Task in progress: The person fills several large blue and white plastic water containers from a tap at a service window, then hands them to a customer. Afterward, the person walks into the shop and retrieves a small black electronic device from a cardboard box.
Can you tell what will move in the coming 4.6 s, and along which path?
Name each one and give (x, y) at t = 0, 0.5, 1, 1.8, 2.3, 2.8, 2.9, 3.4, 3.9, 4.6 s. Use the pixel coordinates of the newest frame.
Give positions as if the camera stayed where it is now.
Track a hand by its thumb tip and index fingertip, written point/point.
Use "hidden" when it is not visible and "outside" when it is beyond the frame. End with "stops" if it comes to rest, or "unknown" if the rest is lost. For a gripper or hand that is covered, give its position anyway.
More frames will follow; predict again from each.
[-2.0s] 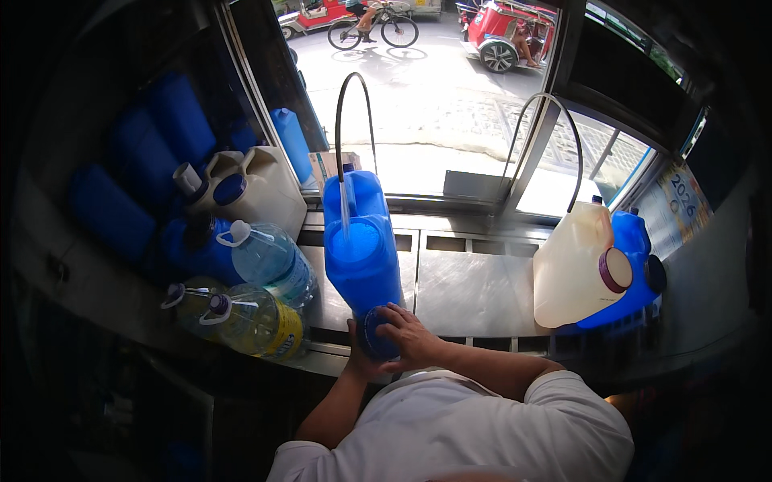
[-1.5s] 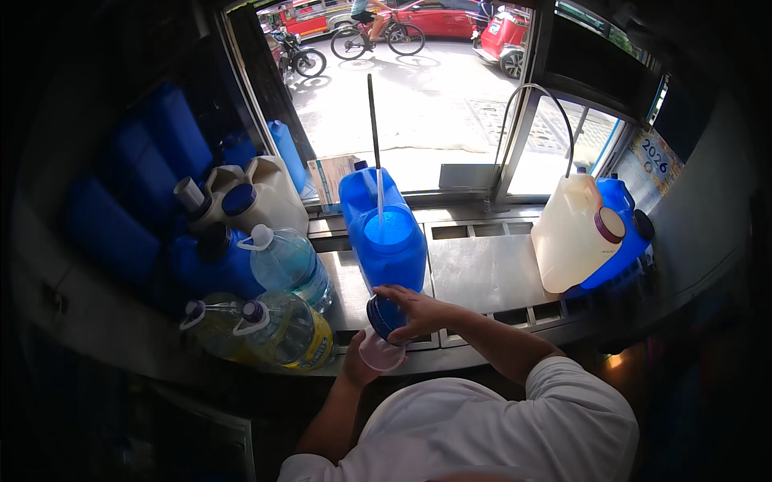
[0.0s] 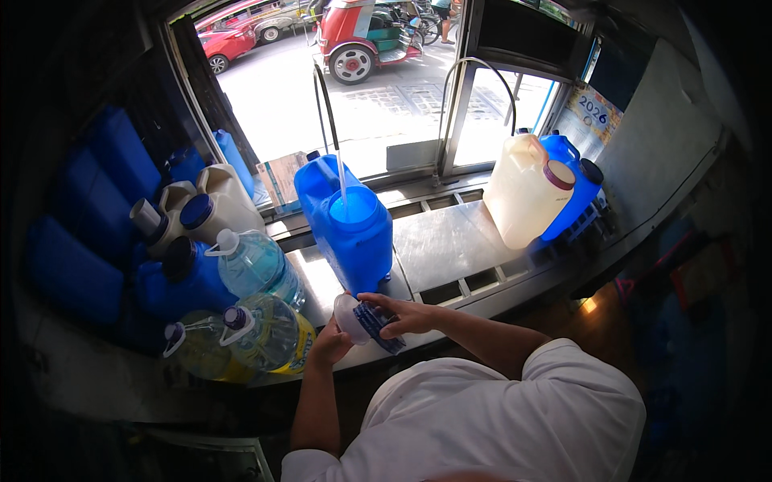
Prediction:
blue screw cap with printed seal: (379, 327) (360, 333) (358, 330) (374, 319) (387, 285) (357, 271) (357, 268) (356, 262) (355, 255) (355, 256)
translucent plastic inner lid: (350, 318) (333, 320) (329, 314) (348, 302) (358, 275) (324, 270) (326, 269) (327, 259) stops
left hand: (344, 335)/(352, 294) (336, 338)/(335, 300) (331, 332)/(343, 300) (353, 324)/(364, 291) (374, 287)/(370, 267) (349, 276)/(321, 258) (349, 272)/(320, 256) (350, 264)/(316, 250) (351, 259)/(312, 242) (352, 256)/(314, 249)

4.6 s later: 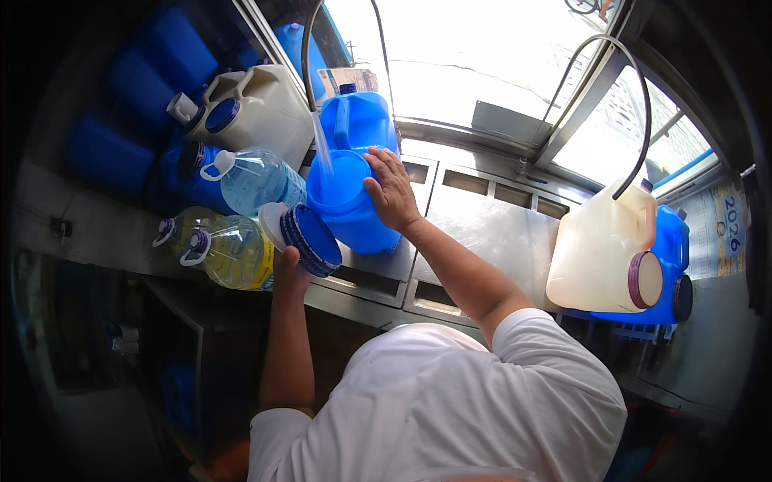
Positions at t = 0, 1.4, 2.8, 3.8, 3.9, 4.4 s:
left hand: (284, 250)/(285, 207) (289, 253)/(289, 210) (288, 252)/(285, 205) (289, 256)/(281, 207) (289, 254)/(281, 206) (311, 238)/(277, 198)

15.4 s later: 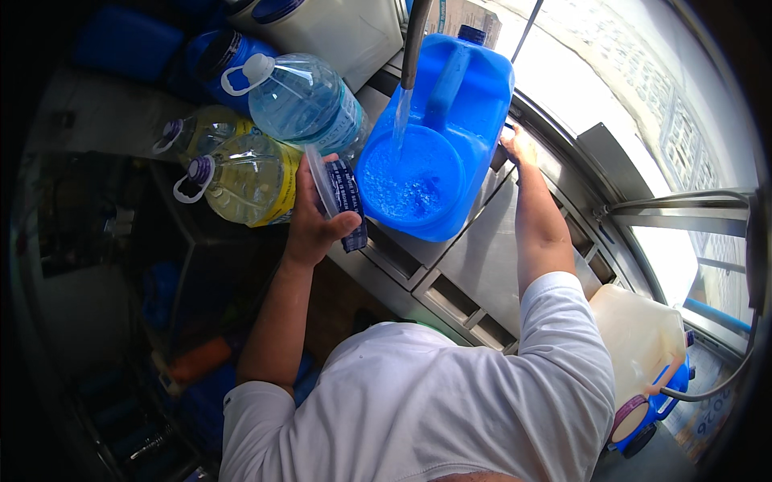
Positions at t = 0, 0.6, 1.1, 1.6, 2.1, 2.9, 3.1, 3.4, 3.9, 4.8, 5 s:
blue screw cap with printed seal: (345, 204) (345, 204) (346, 204) (345, 203) (344, 204) (345, 204) (345, 203) (346, 203) (347, 203) (358, 268) (424, 303)
translucent plastic inner lid: (321, 182) (322, 182) (322, 182) (321, 182) (321, 183) (321, 182) (321, 182) (320, 182) (322, 184) (338, 244) (412, 286)
left hand: (355, 218)/(323, 150) (356, 218)/(323, 149) (355, 218)/(323, 150) (354, 218)/(325, 149) (351, 219)/(326, 154) (353, 219)/(319, 149) (354, 219)/(321, 149) (353, 219)/(312, 148) (354, 223)/(314, 150) (354, 273)/(341, 213) (422, 325)/(413, 238)
right hand: (500, 136)/(515, 124) (501, 130)/(515, 124) (501, 126)/(514, 120) (501, 128)/(515, 121) (501, 143)/(517, 126) (501, 143)/(517, 126) (501, 143)/(517, 127) (502, 146)/(517, 131) (502, 148)/(517, 131) (470, 222)/(465, 217) (450, 303)/(437, 249)

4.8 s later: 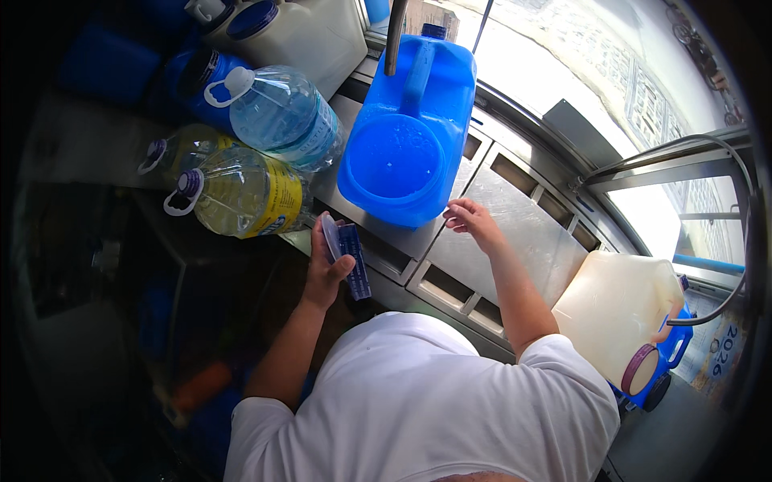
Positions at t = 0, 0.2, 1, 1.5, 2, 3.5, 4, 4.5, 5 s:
blue screw cap with printed seal: (353, 260) (422, 285) (470, 298) (468, 270) (455, 237) (403, 159) (397, 151) (390, 142) (391, 138)
translucent plastic inner lid: (332, 239) (408, 268) (411, 153) (416, 153) (413, 152) hidden hidden hidden hidden
left hand: (352, 262)/(330, 211) (425, 302)/(403, 224) (414, 206)/(440, 124) (422, 205)/(439, 124) (422, 205)/(440, 124) (353, 155)/(343, 86) (363, 204)/(378, 110) (351, 105)/(398, 89) (348, 106)/(396, 102)
right hand: (452, 207)/(447, 205) (448, 278)/(426, 235) (484, 312)/(494, 259) (476, 286)/(496, 226) (422, 262)/(452, 175) (457, 128)/(477, 123) (370, 177)/(436, 123) (365, 199)/(379, 114) (358, 187)/(397, 116)

